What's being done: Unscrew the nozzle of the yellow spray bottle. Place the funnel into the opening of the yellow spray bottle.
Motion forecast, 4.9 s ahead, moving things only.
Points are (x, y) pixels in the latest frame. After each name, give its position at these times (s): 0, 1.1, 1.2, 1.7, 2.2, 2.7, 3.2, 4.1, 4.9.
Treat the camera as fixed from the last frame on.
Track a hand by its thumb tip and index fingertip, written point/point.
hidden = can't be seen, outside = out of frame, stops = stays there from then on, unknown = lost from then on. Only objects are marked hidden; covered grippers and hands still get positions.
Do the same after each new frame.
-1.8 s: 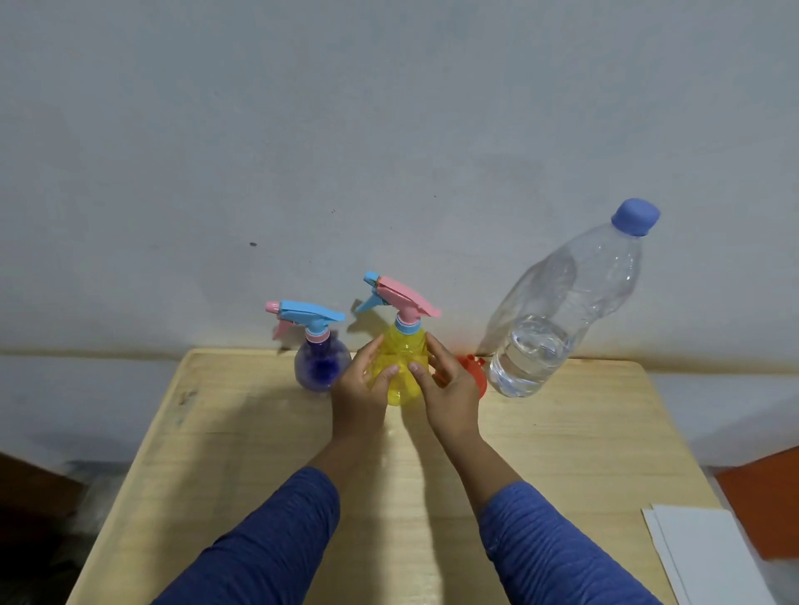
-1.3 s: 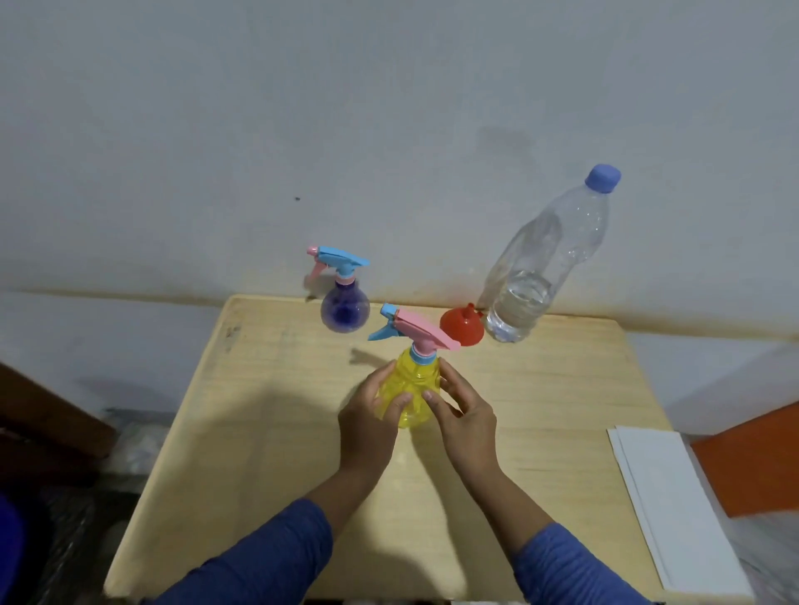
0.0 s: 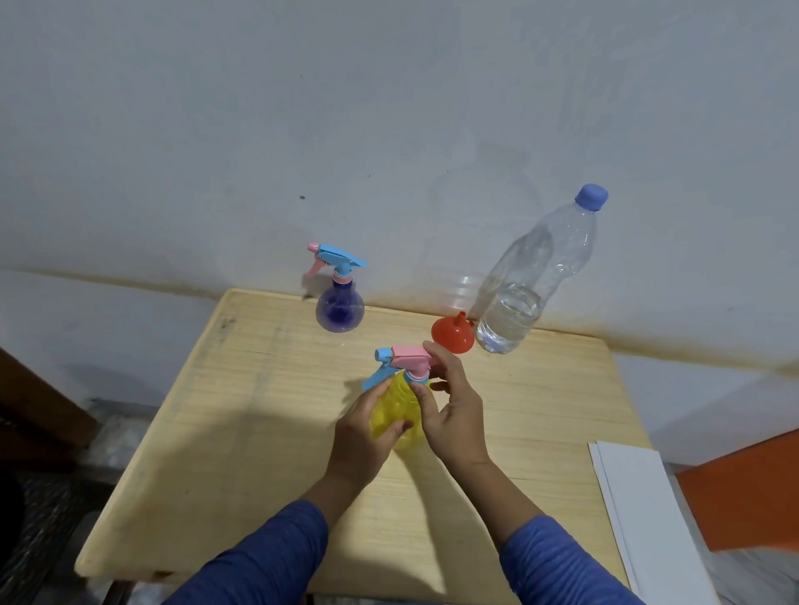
pink spray nozzle with blue trigger and tube: (407, 362) (422, 368) (425, 367) (423, 366) (436, 336) (462, 223) (472, 286) (444, 395) (444, 395)
red funnel: (453, 333) (453, 333) (453, 333) (453, 333) (453, 333) (453, 333) (453, 333) (454, 333) (442, 346)
right hand: (413, 384)/(424, 344) (414, 389)/(429, 325) (420, 386)/(428, 324) (414, 384)/(418, 328) (420, 355)/(429, 300) (457, 246)/(487, 199) (472, 305)/(485, 272) (449, 351)/(469, 311) (441, 357)/(440, 319)

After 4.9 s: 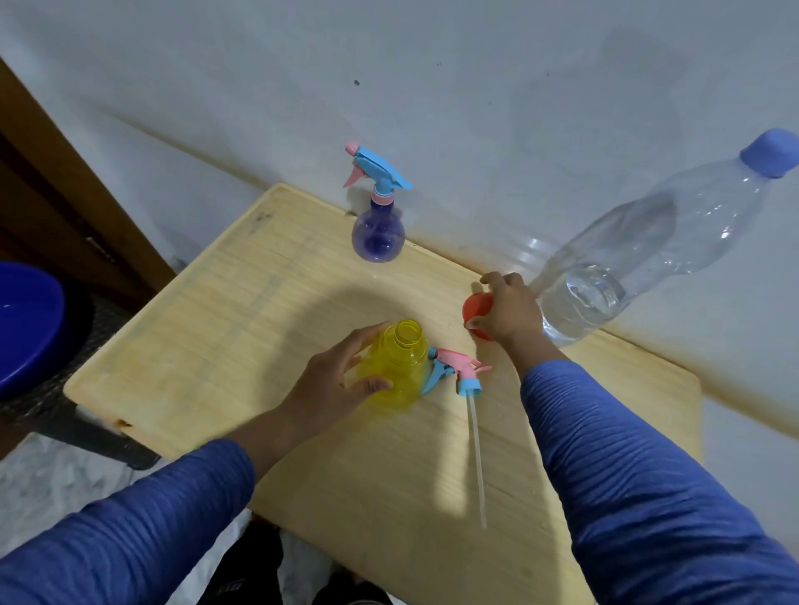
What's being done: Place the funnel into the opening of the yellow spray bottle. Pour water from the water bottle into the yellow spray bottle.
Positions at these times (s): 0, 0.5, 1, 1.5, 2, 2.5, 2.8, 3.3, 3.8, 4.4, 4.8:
yellow spray bottle body: (395, 367) (388, 368) (387, 379) (374, 388) (368, 395) (383, 381) stops
red funnel: (478, 313) (479, 291) (491, 320) (430, 295) (413, 315) stops
clear plastic water bottle: (655, 243) (655, 243) (655, 243) (655, 243) (655, 243) (655, 243) (655, 243) (655, 243) (655, 243) (661, 283) (660, 394)
blue bottle cap: (772, 153) (772, 153) (772, 153) (772, 153) (772, 153) (772, 153) (772, 153) (772, 153) (772, 153) outside outside
left hand: (397, 377)/(392, 320) (394, 379)/(393, 318) (398, 382)/(391, 321) (391, 383)/(390, 326) (393, 383)/(387, 326) (375, 382)/(366, 314) (340, 334)/(328, 300) (476, 167)/(466, 129) (740, 198)/(707, 141) (761, 261)/(744, 179) (793, 384)/(778, 260)
right hand: (469, 325)/(485, 282) (464, 282)/(501, 243) (483, 300)/(518, 273) (418, 313)/(455, 290) (402, 350)/(450, 280) (451, 361)/(463, 326) (456, 349)/(489, 350) (646, 281)/(690, 286) (795, 143)/outside (769, 178)/(797, 154) outside

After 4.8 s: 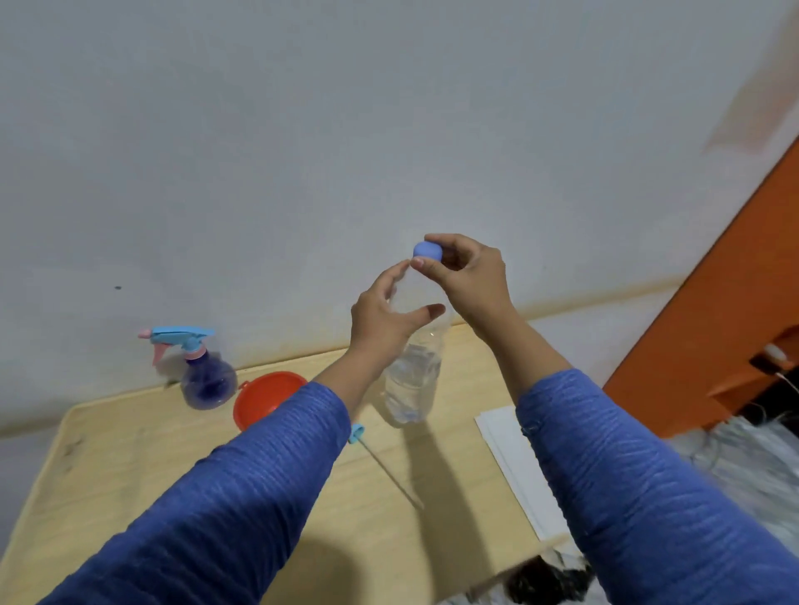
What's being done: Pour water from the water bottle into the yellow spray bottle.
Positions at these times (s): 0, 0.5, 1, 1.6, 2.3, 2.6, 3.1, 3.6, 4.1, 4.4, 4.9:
clear plastic water bottle: (417, 343) (438, 379) (437, 375) (436, 373) (440, 369) (442, 365) (441, 364) (432, 361) (406, 365) (403, 370) (417, 370)
blue bottle cap: (427, 252) (456, 294) (454, 291) (454, 290) (495, 380) (473, 450) stops
left hand: (443, 303)/(409, 261) (467, 346)/(438, 297) (461, 353)/(433, 294) (461, 352)/(434, 293) (456, 357)/(430, 298) (455, 357)/(431, 298) (455, 355)/(429, 297) (438, 346)/(410, 294) (366, 426)/(335, 410) (325, 453)/(252, 447) (311, 456)/(256, 445)
right hand: (413, 260)/(425, 242) (435, 301)/(460, 288) (447, 299)/(439, 281) (447, 296)/(437, 266) (487, 392)/(493, 369) (467, 458)/(470, 439) (464, 390)/(503, 337) (415, 364)/(457, 294) (385, 373)/(383, 292) (381, 385)/(337, 315) (389, 390)/(322, 346)

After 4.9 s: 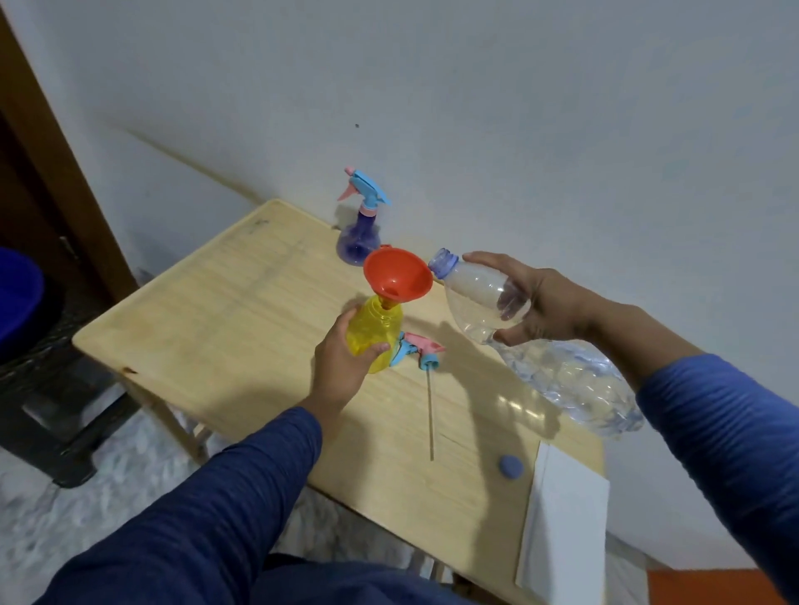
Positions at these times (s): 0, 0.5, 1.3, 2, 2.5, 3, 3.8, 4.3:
clear plastic water bottle: (531, 343) (549, 334) (539, 318) (544, 318) (565, 318) (576, 341) (571, 352) (584, 343)
right hand: (492, 338)/(470, 253) (510, 332)/(464, 258) (502, 331)/(442, 256) (504, 322)/(458, 246) (545, 301)/(599, 218) (561, 320)/(663, 285) (551, 349)/(673, 330) (446, 322)/(484, 301)

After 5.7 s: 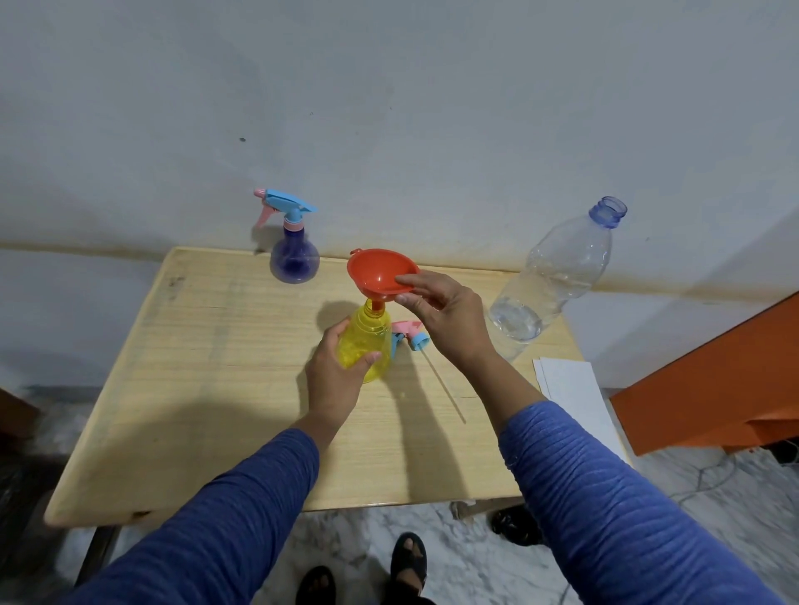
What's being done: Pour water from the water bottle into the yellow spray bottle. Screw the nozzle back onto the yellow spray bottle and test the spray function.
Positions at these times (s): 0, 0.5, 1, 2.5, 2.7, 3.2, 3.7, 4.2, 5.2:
pink spray nozzle with blue trigger and tube: (408, 332) (408, 332) (408, 332) (447, 172) (435, 146) (386, 246) (369, 279) (382, 280) (385, 282)
red funnel: (382, 274) (390, 267) (401, 280) (410, 270) stops
right hand: (397, 298)/(399, 276) (414, 274)/(409, 259) (412, 283)/(408, 278) (451, 190)/(462, 163) (435, 166)/(454, 136) (387, 265)/(404, 238) (364, 303)/(371, 255) (384, 311)/(374, 264) (365, 313)/(369, 268)

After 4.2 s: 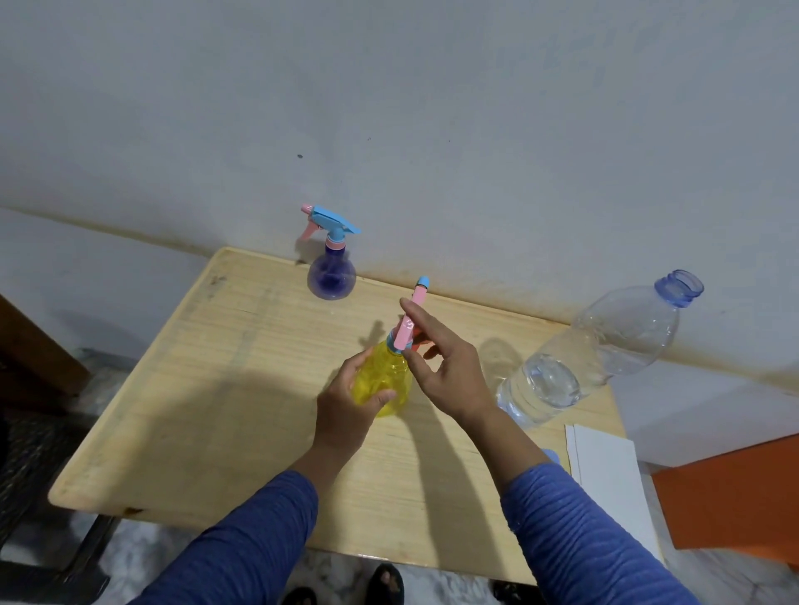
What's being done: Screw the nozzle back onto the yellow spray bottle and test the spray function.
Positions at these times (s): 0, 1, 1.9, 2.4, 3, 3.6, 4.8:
yellow spray bottle body: (382, 378) (380, 382) (379, 381) (377, 379) (375, 379) (374, 378) (402, 416)
pink spray nozzle with blue trigger and tube: (409, 318) (413, 321) (411, 321) (411, 322) (411, 322) (411, 324) (415, 299)
left hand: (394, 392)/(373, 350) (391, 392)/(372, 354) (391, 391)/(371, 352) (395, 390)/(373, 353) (396, 390)/(372, 353) (394, 388)/(371, 351) (265, 418)/(236, 401)
right hand: (407, 350)/(403, 300) (386, 350)/(397, 305) (396, 351)/(398, 309) (393, 349)/(395, 310) (390, 349)/(411, 300) (392, 349)/(402, 303) (407, 311)/(396, 286)

